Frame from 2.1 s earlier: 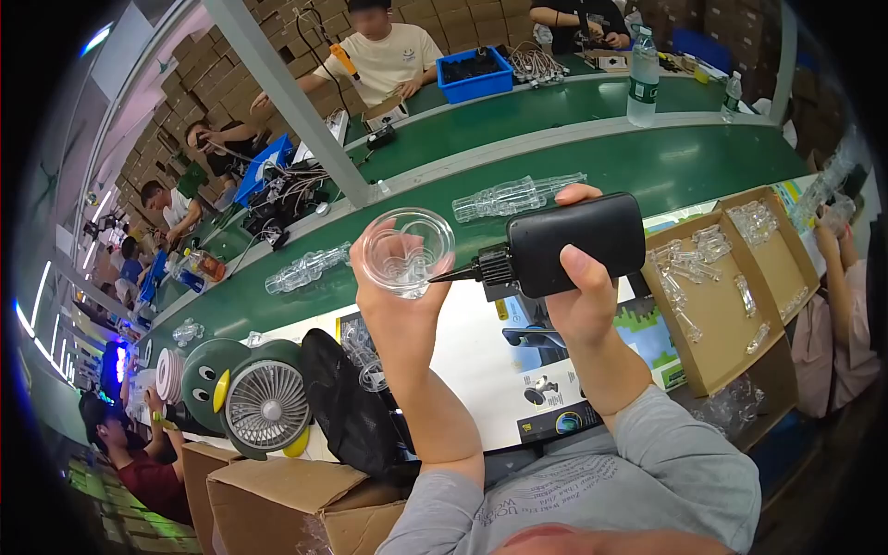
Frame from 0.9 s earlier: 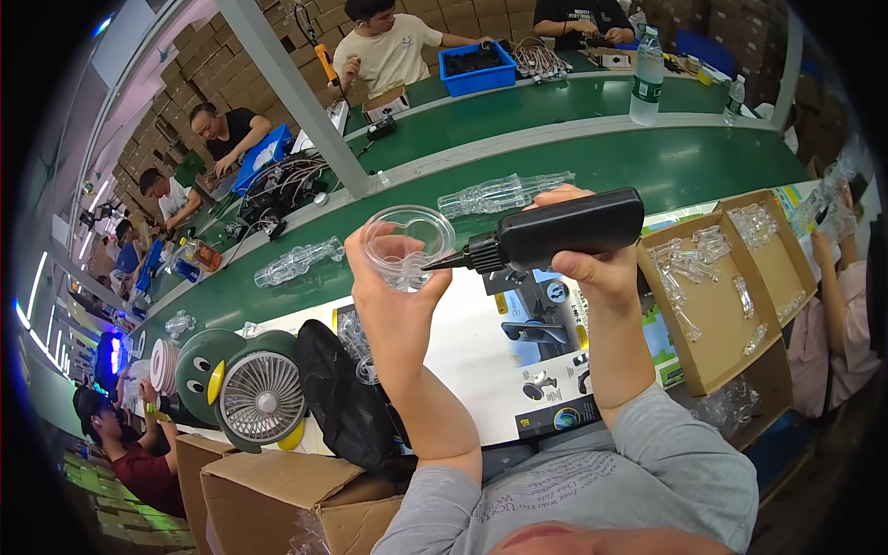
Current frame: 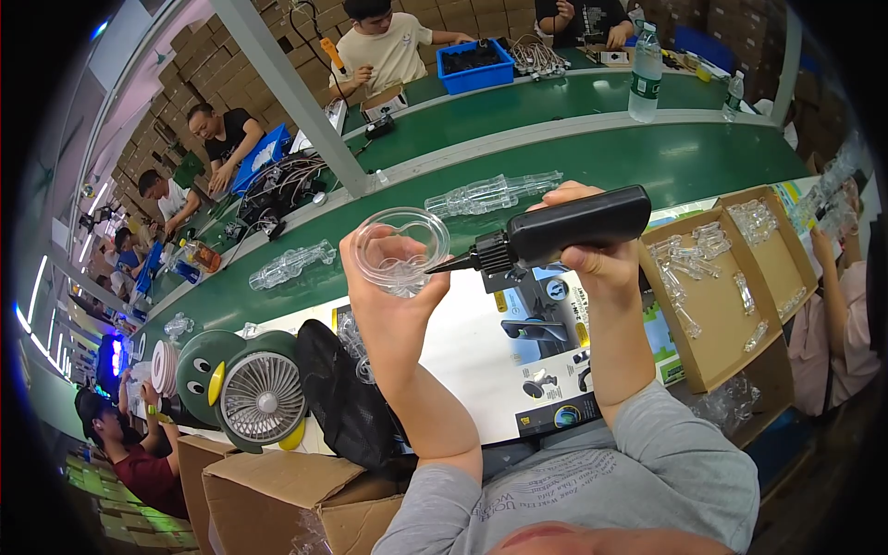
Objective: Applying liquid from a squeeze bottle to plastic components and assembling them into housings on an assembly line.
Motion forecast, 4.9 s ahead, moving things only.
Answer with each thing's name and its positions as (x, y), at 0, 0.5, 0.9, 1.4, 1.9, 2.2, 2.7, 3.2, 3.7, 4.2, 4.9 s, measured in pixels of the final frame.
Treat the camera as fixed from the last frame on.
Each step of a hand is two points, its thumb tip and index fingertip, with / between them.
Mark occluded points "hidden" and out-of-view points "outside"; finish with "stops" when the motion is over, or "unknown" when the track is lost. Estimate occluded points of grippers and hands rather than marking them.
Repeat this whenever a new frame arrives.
black squeeze bottle: (565, 230) (575, 227) (585, 222) (582, 211) (580, 200) (583, 198) (580, 197) (576, 196) (579, 194) (577, 190) (581, 187)
clear flared plastic housing: (401, 254) (400, 258) (401, 264) (399, 270) (404, 275) (407, 273) (407, 267) (406, 265) (410, 257) (411, 243) (416, 242)
left hand: (444, 271)/(386, 227) (456, 277)/(388, 230) (457, 283)/(386, 236) (452, 283)/(371, 235) (457, 293)/(375, 240) (451, 296)/(379, 233) (452, 285)/(380, 233) (439, 279)/(392, 221) (433, 266)/(387, 225) (428, 257)/(383, 223) (417, 259)/(382, 223)
right hand: (561, 268)/(541, 191) (574, 260)/(552, 188) (590, 252)/(567, 177) (587, 230)/(576, 163) (584, 202)/(579, 155) (583, 203)/(583, 157) unknown

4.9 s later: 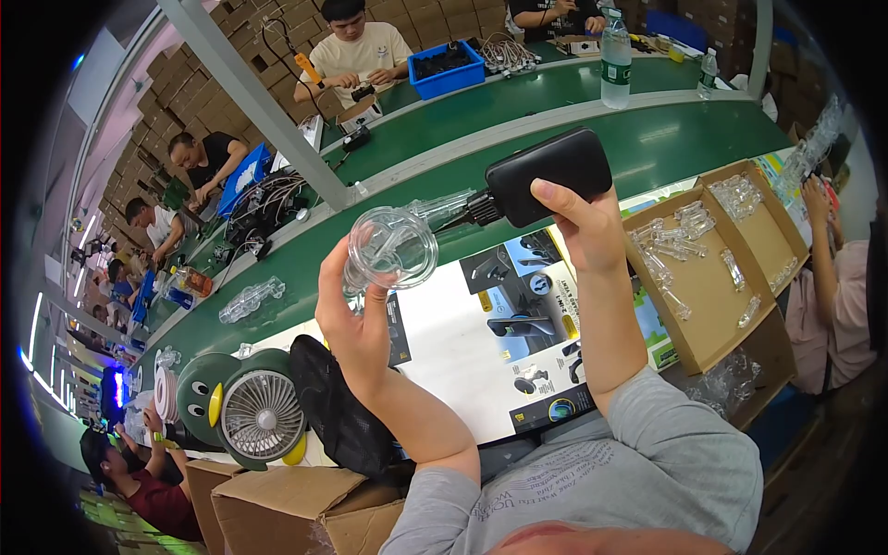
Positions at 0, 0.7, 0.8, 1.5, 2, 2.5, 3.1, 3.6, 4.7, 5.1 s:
black squeeze bottle: (541, 180) (539, 181) (538, 181) (536, 178) (432, 249) (431, 303) (412, 315) stops
clear flared plastic housing: (388, 251) (398, 266) (401, 267) (376, 260) (342, 262) (358, 250) (439, 213) (441, 223) (435, 216) (439, 203)
left hand: (391, 267)/(354, 236) (383, 282)/(368, 240) (381, 284)/(369, 240) (371, 274)/(349, 243) (336, 271)/(309, 250) (349, 257)/(327, 234) (442, 220)/(404, 194) (437, 232)/(401, 203) (386, 221)/(390, 192) (479, 281)/(447, 207)
right hand: (535, 190)/(543, 147) (531, 195)/(540, 149) (531, 197)/(537, 152) (526, 195)/(532, 155) (434, 254)/(412, 239) (440, 298)/(415, 292) (447, 268)/(425, 203) (450, 262)/(442, 206) (443, 264)/(449, 174) (443, 266)/(448, 185)

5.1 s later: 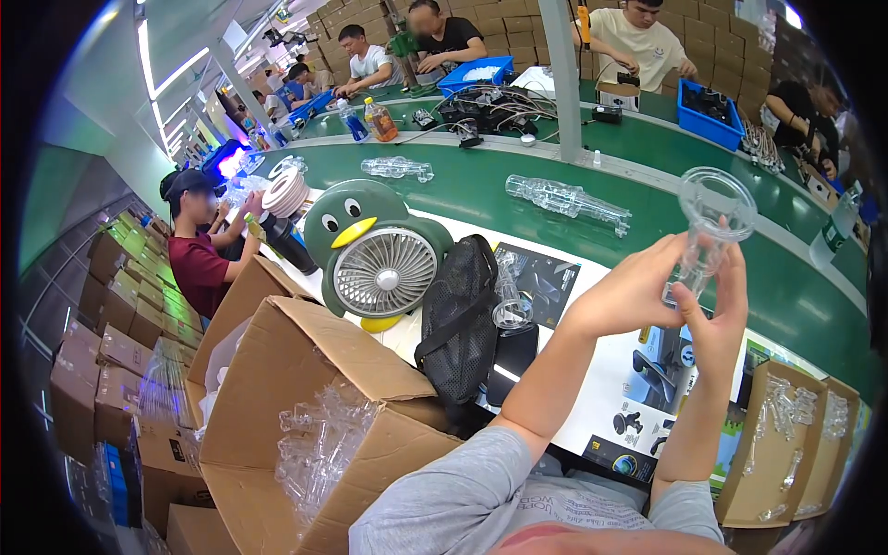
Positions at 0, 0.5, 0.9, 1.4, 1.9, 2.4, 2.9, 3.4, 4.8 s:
clear flared plastic housing: (705, 236) (738, 274) (744, 281) (750, 290) stops
left hand: (684, 318)/(705, 244) (713, 346)/(729, 285) (713, 351)/(730, 313) (721, 352)/(740, 317) (718, 353)/(741, 316) (718, 351)/(740, 312) (724, 350)/(742, 305) stops
right hand: (678, 286)/(719, 230) (694, 292)/(729, 232) (704, 297)/(740, 247) (709, 309)/(747, 253) (708, 309)/(744, 255) (708, 310)/(745, 256) (711, 307)/(752, 251) stops

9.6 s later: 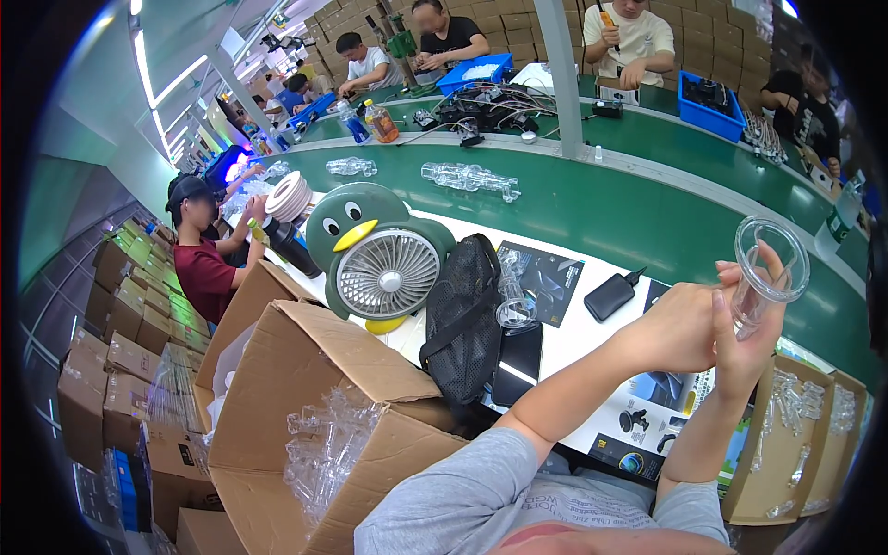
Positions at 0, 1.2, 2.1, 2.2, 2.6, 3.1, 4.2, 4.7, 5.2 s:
left hand: (726, 345)/(739, 303) (723, 345)/(734, 322) (723, 346)/(738, 315) (723, 345)/(736, 316) (720, 347)/(732, 321) unknown

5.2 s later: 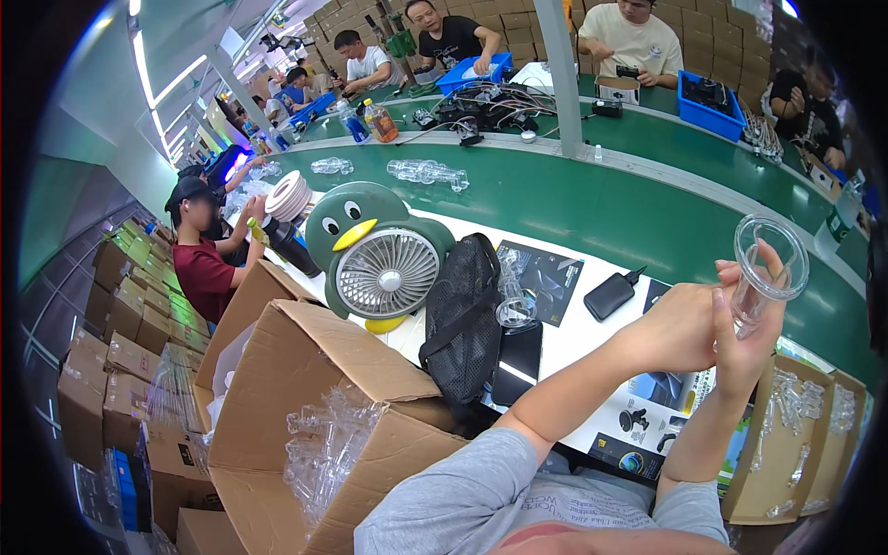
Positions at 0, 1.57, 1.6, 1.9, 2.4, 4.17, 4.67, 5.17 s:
clear flared plastic housing: (758, 282) (688, 257) (685, 256) (681, 263) (677, 250) (659, 250) (671, 255) (648, 244)
left hand: (725, 345)/(742, 305) (691, 337)/(712, 298) (688, 337)/(710, 295) (692, 339)/(713, 310) (675, 340)/(697, 316) (669, 336)/(683, 311) unknown
right hand: (717, 295)/(752, 247) (684, 295)/(728, 239) (679, 296)/(723, 239) (678, 304)/(720, 242) (669, 297)/(707, 245) (659, 298)/(699, 242) stops

